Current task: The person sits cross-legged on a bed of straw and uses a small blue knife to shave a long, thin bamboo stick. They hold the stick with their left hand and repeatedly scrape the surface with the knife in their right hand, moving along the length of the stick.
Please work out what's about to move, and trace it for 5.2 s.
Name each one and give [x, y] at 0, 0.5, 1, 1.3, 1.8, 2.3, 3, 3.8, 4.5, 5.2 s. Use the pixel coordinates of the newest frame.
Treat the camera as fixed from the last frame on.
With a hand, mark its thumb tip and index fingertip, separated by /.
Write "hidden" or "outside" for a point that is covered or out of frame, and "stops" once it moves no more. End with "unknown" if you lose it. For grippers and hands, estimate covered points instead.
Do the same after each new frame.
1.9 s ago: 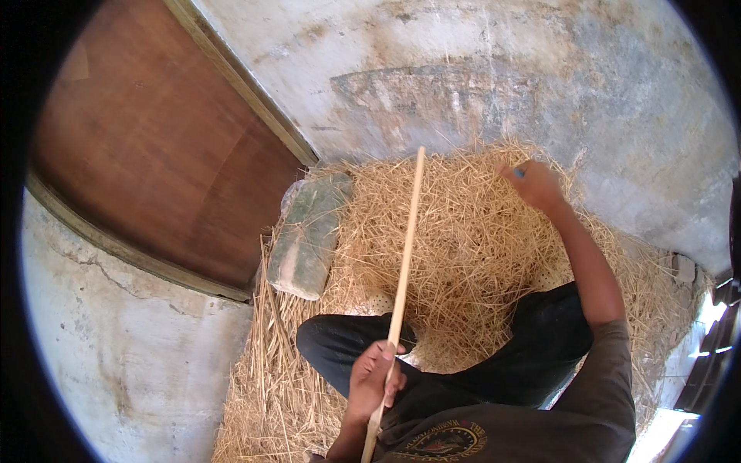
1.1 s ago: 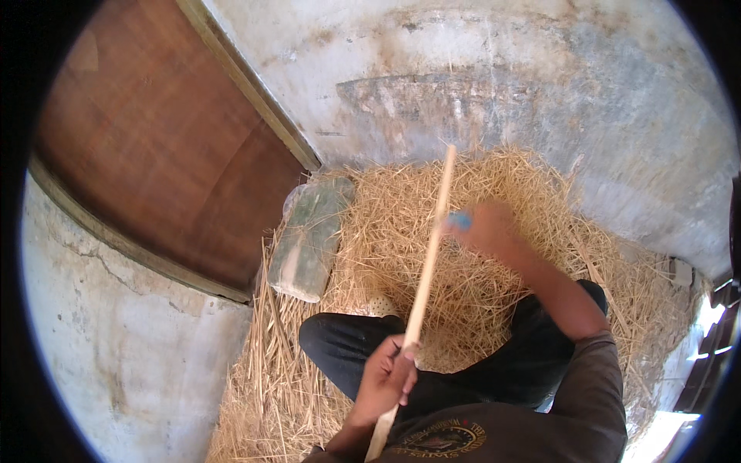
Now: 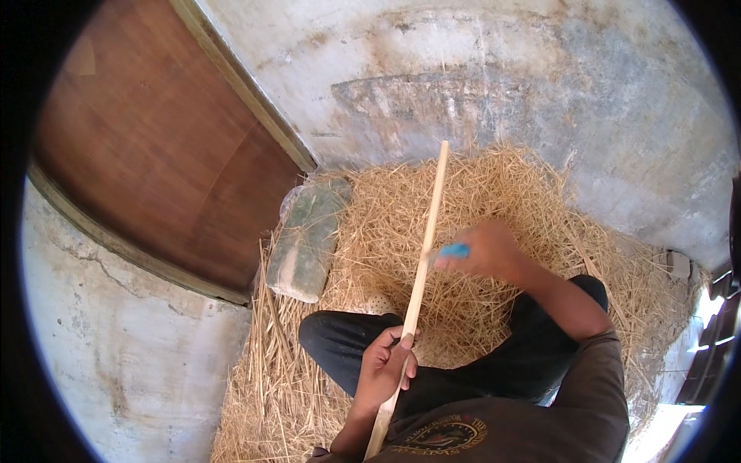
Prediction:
long thin bamboo stick: [412, 318] [409, 311] [416, 317] [417, 317] [420, 332] [418, 324] [411, 317] [427, 331] [416, 329] [411, 325]
small blue utility knife: [454, 251] [437, 262] [443, 263] [459, 224] [513, 176] [470, 219] [439, 264] [492, 163] [455, 234] [444, 243]
left hand: [408, 338]/[417, 333] [409, 336]/[416, 329] [414, 347]/[423, 338] [416, 349]/[424, 343] [414, 369]/[421, 362] [414, 351]/[423, 345] [407, 342]/[417, 336] [421, 374]/[431, 367] [412, 355]/[416, 333] [410, 348]/[419, 334]
right hand: [438, 269]/[470, 257] [422, 283]/[455, 265] [430, 285]/[460, 264] [441, 238]/[470, 225] [490, 170]/[518, 196] [447, 242]/[480, 238] [427, 290]/[460, 259] [474, 162]/[503, 181] [437, 250]/[472, 242] [432, 267]/[463, 243]

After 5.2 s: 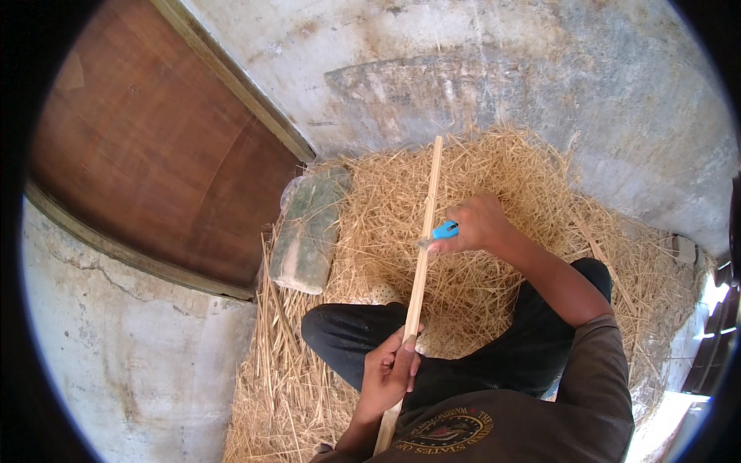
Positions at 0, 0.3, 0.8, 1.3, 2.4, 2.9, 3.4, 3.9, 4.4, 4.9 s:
long thin bamboo stick: [413, 318] [416, 325] [436, 339] [412, 325] [419, 329] [437, 331] [432, 339] [432, 343] [432, 338] [329, 281]
small blue utility knife: [445, 231] [457, 210] [534, 141] [443, 257] [448, 256] [483, 184] [474, 201] [473, 201] [482, 181] [488, 190]
left hand: [412, 343]/[422, 327] [415, 352]/[425, 337] [424, 389]/[433, 368] [408, 356]/[409, 330] [411, 354]/[422, 334] [423, 369]/[434, 348] [419, 374]/[429, 353] [420, 377]/[432, 358] [419, 381]/[431, 365] [338, 304]/[338, 284]
right hand: [433, 257]/[465, 230] [442, 229]/[477, 214] [506, 131]/[526, 160] [431, 277]/[460, 256] [434, 276]/[467, 256] [464, 184]/[491, 200] [453, 208]/[481, 219] [455, 211]/[487, 217] [472, 174]/[500, 187] [468, 188]/[491, 203]

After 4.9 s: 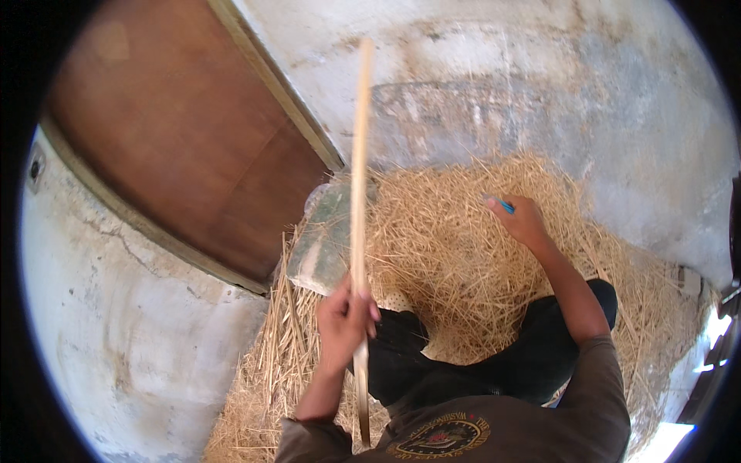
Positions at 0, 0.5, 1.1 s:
long thin bamboo stick: [359, 266] [279, 79] [414, 202]
small blue utility knife: [506, 206] [514, 201] [525, 194]
left hand: [365, 288]/[367, 271] [284, 70]/[293, 66] [453, 189]/[461, 177]
right hand: [489, 202]/[508, 219] [500, 200]/[507, 216] [515, 170]/[504, 182]

